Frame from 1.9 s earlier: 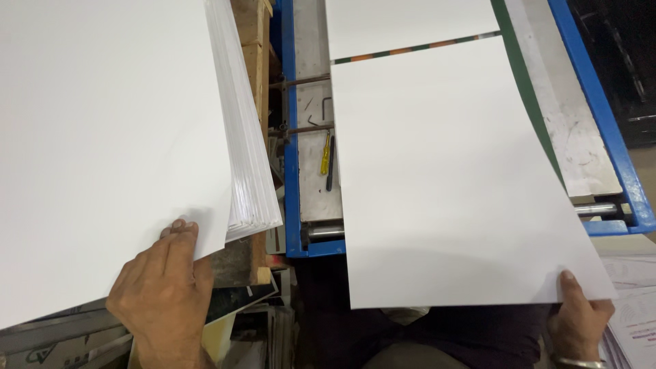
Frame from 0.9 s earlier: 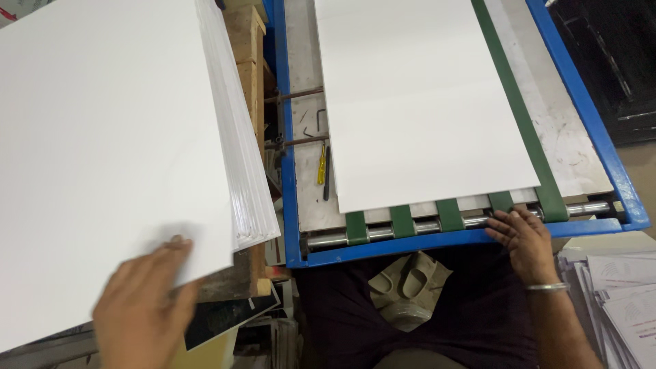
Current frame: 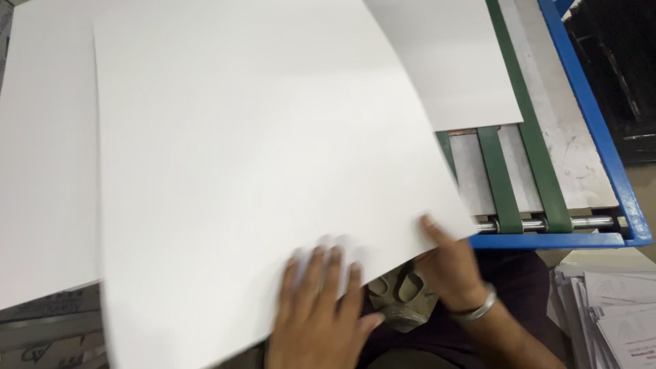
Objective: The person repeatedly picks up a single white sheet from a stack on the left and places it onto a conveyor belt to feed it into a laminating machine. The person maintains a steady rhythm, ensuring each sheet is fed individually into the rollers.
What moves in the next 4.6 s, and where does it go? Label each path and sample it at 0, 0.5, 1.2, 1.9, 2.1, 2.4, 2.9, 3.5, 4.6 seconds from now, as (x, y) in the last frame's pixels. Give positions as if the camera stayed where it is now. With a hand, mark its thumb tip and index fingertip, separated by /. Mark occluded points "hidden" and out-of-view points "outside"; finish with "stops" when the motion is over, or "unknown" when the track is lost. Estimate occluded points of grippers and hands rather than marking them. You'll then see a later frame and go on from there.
white paper sheet: (261, 159) (452, 124) (450, 153) (432, 102) stops
white paper sheet: (51, 144) (118, 131) (128, 122) (124, 125) (119, 132) (124, 153) (285, 162) (463, 144) (433, 133)
white paper sheet: hidden hidden hidden hidden hidden hidden (52, 158) (118, 124) (119, 127)
left hand: (379, 323)/(349, 270) (227, 236)/(210, 213) (217, 235)/(210, 222) (213, 228)/(195, 217) (199, 234)/(184, 214) (191, 246)/(180, 213) (359, 298)/(334, 245) (221, 219)/(211, 205) (214, 231)/(209, 213)
right hand: (426, 221)/(416, 205) (546, 210)/(562, 198) (551, 266)/(556, 258) (520, 231)/(512, 226) (513, 239)/(503, 234) (471, 230)/(457, 219) (455, 202)/(454, 188) (551, 232)/(560, 222) (526, 218)/(531, 220)

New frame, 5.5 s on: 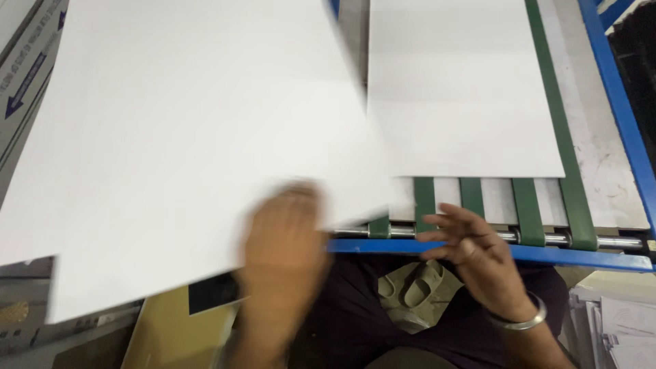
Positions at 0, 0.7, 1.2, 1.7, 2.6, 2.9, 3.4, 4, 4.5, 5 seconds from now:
white paper sheet: (210, 133) (456, 123) (483, 172) (500, 182) (471, 19) stops
white paper sheet: (29, 205) (147, 110) (165, 105) (170, 99) (167, 100) (188, 122) (379, 130) (484, 151) (478, 194) (463, 148)
white paper sheet: hidden hidden hidden hidden hidden hidden (139, 109) (166, 97) (179, 99) (163, 101)
left hand: (310, 229)/(305, 198) (242, 206)/(231, 185) (242, 218)/(234, 200) (240, 208)/(231, 202) (196, 234)/(204, 192) (251, 254)/(251, 202) (338, 305)/(311, 253) (226, 214)/(225, 191) (218, 218)/(219, 193) (232, 219)/(228, 193)
right hand: (465, 246)/(446, 213) (560, 219)/(577, 206) (577, 287)/(584, 277) (571, 293)/(568, 295) (530, 250)/(525, 242) (460, 254)/(443, 231) (495, 215)/(495, 203) (567, 254)/(579, 245) (568, 314)/(575, 308) (550, 241)/(552, 236)

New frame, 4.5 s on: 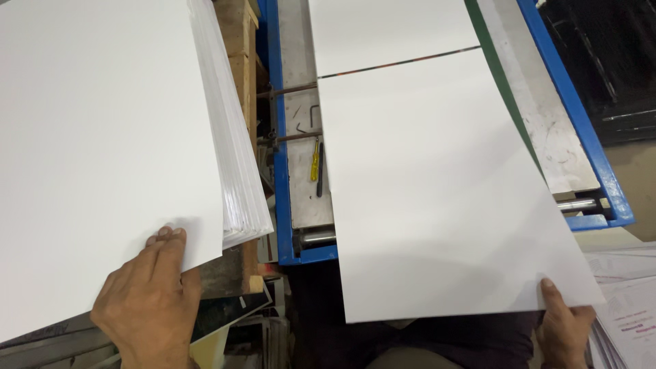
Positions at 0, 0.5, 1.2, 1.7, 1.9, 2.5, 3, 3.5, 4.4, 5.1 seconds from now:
white paper sheet: (436, 184) (417, 139) (367, 13) (367, 13) (367, 13) (367, 13) (367, 13) (367, 13) (367, 13) hidden
white paper sheet: (102, 149) (82, 156) (103, 217) (289, 181) (386, 125) (422, 193) (430, 194) (417, 139) (384, 36) (384, 36)
white paper sheet: hidden hidden (3, 217) (3, 217) (3, 217) (49, 175) (56, 164) (35, 170) (64, 170) (52, 193)
left hand: (179, 258)/(173, 233) (194, 256)/(182, 232) (288, 242)/(276, 208) (296, 281)/(252, 246) (214, 228)/(185, 200) (207, 231)/(188, 212) (206, 242)/(189, 220) (205, 248)/(188, 225) (208, 255)/(185, 225) (173, 229)/(169, 207)
right hand: (547, 280)/(554, 271) (521, 210)/(523, 204) (437, 224)/(415, 206) (480, 175)/(486, 158) (516, 177)/(528, 166) (549, 276)/(556, 262) (545, 264)/(547, 258) (518, 205)/(523, 198) (488, 261)/(476, 253) (423, 223)/(409, 208)

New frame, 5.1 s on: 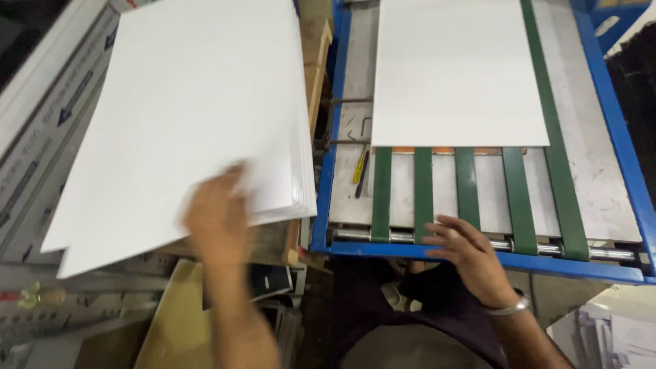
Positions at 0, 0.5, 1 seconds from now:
white paper sheet: (184, 123) (387, 150) (470, 161)
white paper sheet: hidden (170, 128) (185, 112)
left hand: (238, 184)/(239, 164) (321, 239)/(295, 200) (256, 201)/(253, 186)
right hand: (451, 232)/(439, 218) (522, 199)/(522, 186) (564, 262)/(571, 254)

